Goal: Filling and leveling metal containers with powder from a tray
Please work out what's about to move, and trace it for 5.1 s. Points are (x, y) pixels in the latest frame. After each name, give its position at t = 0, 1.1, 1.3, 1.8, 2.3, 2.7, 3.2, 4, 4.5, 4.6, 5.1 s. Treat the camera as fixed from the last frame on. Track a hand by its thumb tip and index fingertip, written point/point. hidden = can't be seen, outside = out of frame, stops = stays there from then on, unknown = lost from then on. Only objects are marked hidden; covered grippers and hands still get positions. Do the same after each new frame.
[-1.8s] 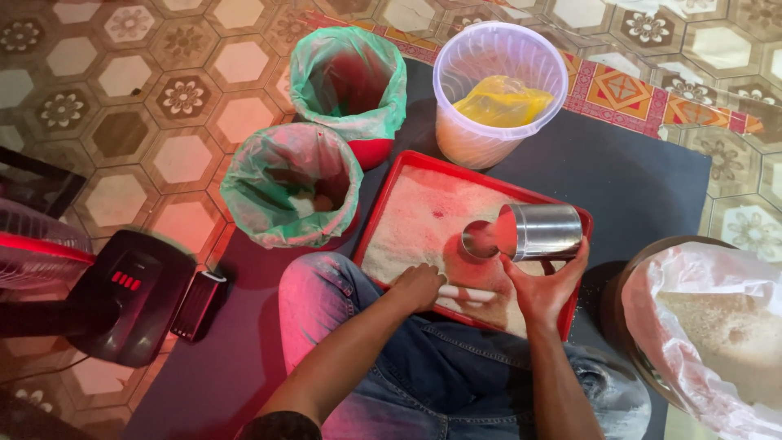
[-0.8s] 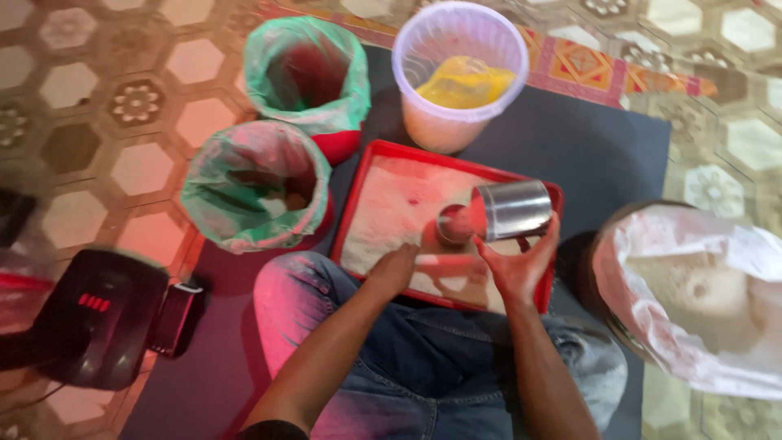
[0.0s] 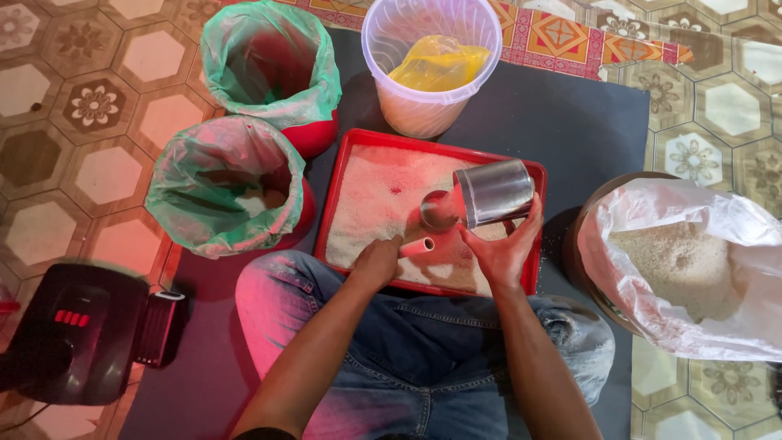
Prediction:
large steel cup: (494, 193) (488, 193) (485, 193) (475, 194) (504, 216) (492, 238) (481, 190) (518, 196) stops
short white plastic pipe: (413, 248) (423, 249) (427, 247) (426, 246) (417, 223) (415, 214) (412, 205) (409, 197) (433, 227) (433, 226) (441, 220)
left hand: (395, 270)/(398, 247) (408, 253)/(414, 239) (414, 250)/(420, 236) (416, 248)/(423, 236) (402, 240)/(401, 229) (401, 238)/(398, 228) (399, 232)/(397, 221) (410, 231)/(403, 221) (396, 230)/(409, 217) (398, 229)/(410, 217) (409, 232)/(417, 211)
right hand: (454, 225)/(534, 194) (452, 227)/(528, 194) (451, 226)/(524, 195) (450, 226)/(512, 193) (485, 249)/(535, 205) (466, 256)/(514, 230) (458, 233)/(520, 175) (489, 214)/(563, 197) (487, 216)/(561, 203) stops

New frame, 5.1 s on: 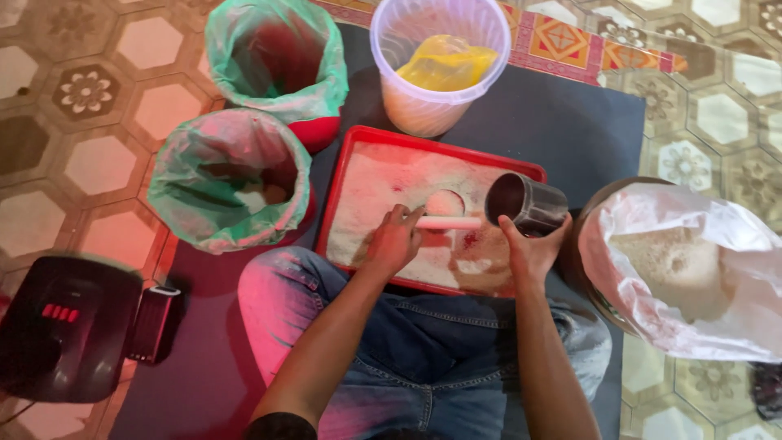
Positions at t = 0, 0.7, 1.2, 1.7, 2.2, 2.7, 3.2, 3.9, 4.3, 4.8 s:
small steel cup: (444, 208) (444, 208) (444, 208) (444, 208) (444, 208) (444, 208) (444, 208) (437, 179) (289, 127) (277, 148)
short white plastic pipe: (447, 222) (434, 203) (433, 202) (445, 254) (433, 262) stops
red bucket with green liner: (230, 182) (230, 182) (230, 182) (230, 182) (230, 176) (254, 157) stops
left hand: (415, 233)/(423, 213) (418, 224)/(415, 210) (416, 222)/(413, 208) (419, 254)/(425, 240) (309, 201)/(287, 184) (323, 189)/(316, 185) (413, 148)/(386, 122) (461, 194)/(422, 158) (305, 120)/(246, 96) (266, 129)/(244, 126)
right hand: (497, 220)/(569, 214) (501, 215)/(570, 214) (503, 215)/(570, 212) (505, 213)/(575, 214) (505, 210)/(572, 212) (506, 210)/(570, 212) (505, 211)/(568, 212) (510, 207)/(568, 211) (505, 209)/(563, 209) (498, 211)/(554, 206)

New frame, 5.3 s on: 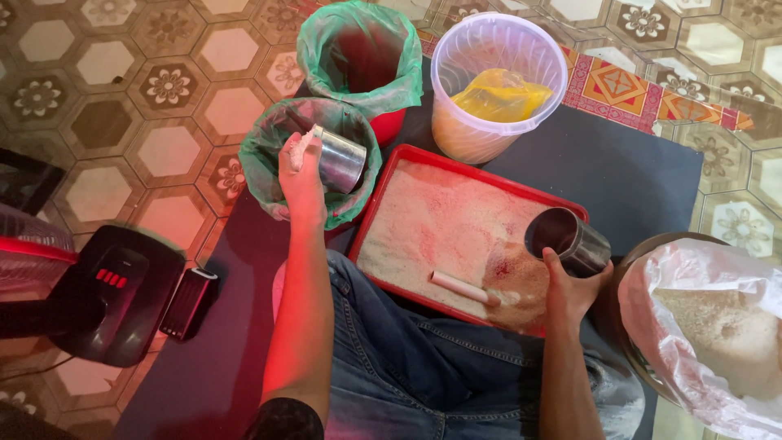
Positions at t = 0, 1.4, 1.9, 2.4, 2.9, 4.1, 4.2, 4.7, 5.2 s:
large steel cup: (568, 242) (571, 243) (572, 243) (573, 243) (572, 244) (549, 258) (530, 256) (529, 254) (566, 227)
small steel cup: (332, 159) (329, 158) (333, 160) (334, 161) (349, 160) (446, 245) (452, 243) (480, 240) (444, 195)
left hand: (319, 138)/(298, 134) (292, 141)/(302, 138) (288, 137)/(310, 144) (291, 135)/(314, 143) (320, 141)/(327, 138) (446, 271)/(430, 223) (453, 268)/(433, 224) (477, 244)/(449, 234) (451, 216)/(422, 179)
right hand: (542, 249)/(605, 257) (543, 249)/(606, 257) (546, 251)/(607, 258) (546, 253)/(607, 259) (544, 254)/(607, 259) (509, 274)/(584, 252) (491, 273)/(566, 251) (503, 259)/(561, 256) (527, 237)/(603, 224)

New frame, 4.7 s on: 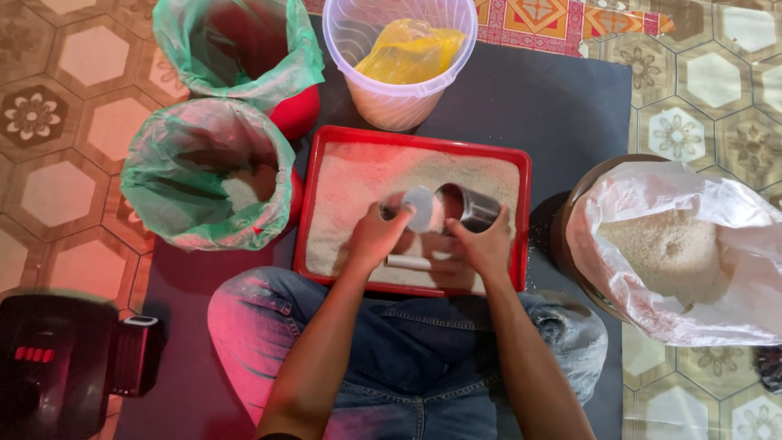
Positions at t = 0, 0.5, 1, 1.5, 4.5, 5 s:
large steel cup: (469, 208) (500, 171) (442, 177) (498, 188) (496, 179) (507, 184)
small steel cup: (413, 209) (369, 168) (398, 176) (364, 215) (437, 211) (437, 211)
left hand: (411, 213)/(385, 207) (384, 185)/(344, 154) (416, 192)/(374, 162) (387, 229)/(335, 203) unknown
right hand: (443, 221)/(501, 202) (464, 190)/(535, 160) (415, 203)/(472, 163) (467, 208)/(532, 175) (465, 211)/(542, 171) (474, 217)/(547, 171)

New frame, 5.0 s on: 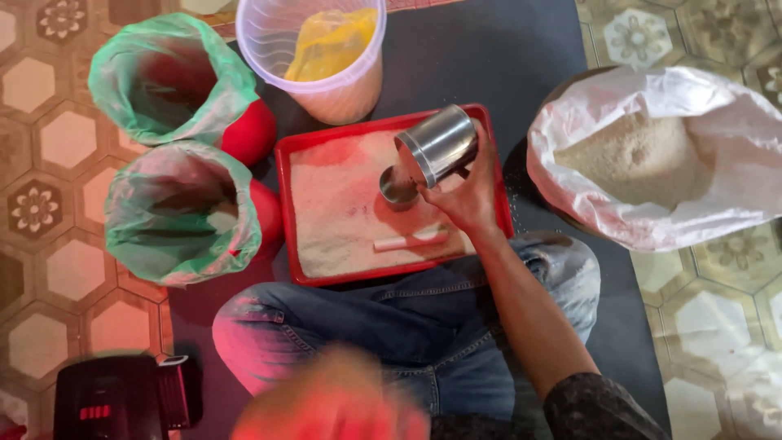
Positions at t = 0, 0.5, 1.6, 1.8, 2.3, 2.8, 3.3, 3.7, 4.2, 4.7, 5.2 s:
large steel cup: (436, 145) (432, 150) (428, 152) (429, 152) (431, 151) (428, 148) (427, 149) (424, 152) (432, 145) (448, 200) (417, 163)
short white plastic pipe: (409, 241) (409, 241) (409, 241) (409, 241) (391, 239) (349, 222) (368, 238) (375, 246) (375, 244) (375, 239) (380, 227)
left hand: (395, 403)/(379, 416) (387, 247)/(389, 208) (391, 245)/(394, 229) (384, 241)/(390, 232) (358, 251)/(364, 240) (352, 251)/(348, 234) (364, 251)/(366, 230) (362, 256)/(368, 229) (362, 254)/(367, 233) (363, 252)/(362, 229) (359, 245)/(358, 222)
right hand: (416, 187)/(471, 121) (413, 196)/(471, 127) (409, 200)/(468, 132) (409, 201)/(469, 133) (409, 200)/(471, 132) (409, 199)/(470, 132) (411, 199)/(467, 133) (411, 198)/(464, 136) (424, 187)/(461, 134) (440, 240)/(466, 174) (412, 217)/(451, 134)

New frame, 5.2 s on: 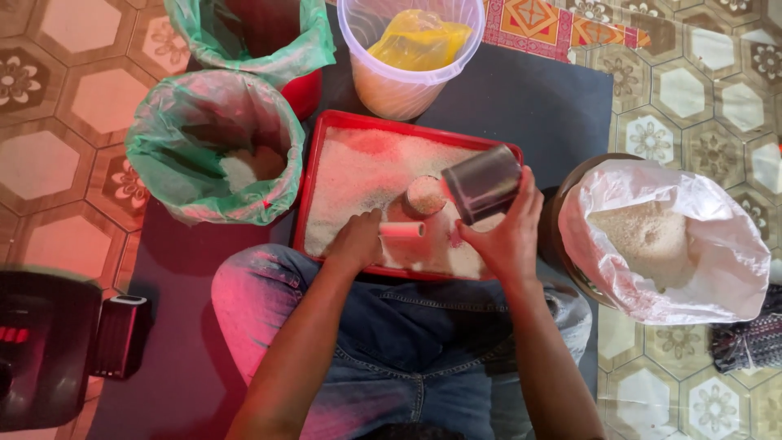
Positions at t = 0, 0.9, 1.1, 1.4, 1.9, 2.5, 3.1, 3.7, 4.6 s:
large steel cup: (483, 183) (509, 183) (509, 183) (512, 182) (509, 182) (511, 182) (522, 181) (521, 180) (514, 181)
small steel cup: (424, 197) (424, 197) (424, 197) (424, 197) (424, 197) (424, 197) (424, 197) (424, 192) (241, 135)
short white plastic pipe: (400, 230) (424, 209) (422, 201) (406, 187) (409, 185) (430, 211) (418, 265) (419, 256) (419, 256)
left hand: (373, 240)/(377, 218) (402, 226)/(399, 210) (403, 222)/(398, 205) (394, 212)/(385, 199) (400, 212)/(391, 195) (414, 231)/(406, 218) (408, 262)/(401, 239) (438, 210)/(403, 173) (228, 115)/(175, 112)
right hand: (457, 229)/(525, 169) (471, 215)/(552, 182) (474, 215)/(552, 183) (476, 213)/(554, 183) (473, 213)/(553, 182) (474, 210)/(554, 182) (484, 205)/(566, 189) (480, 208)/(565, 190) (478, 207)/(559, 189)

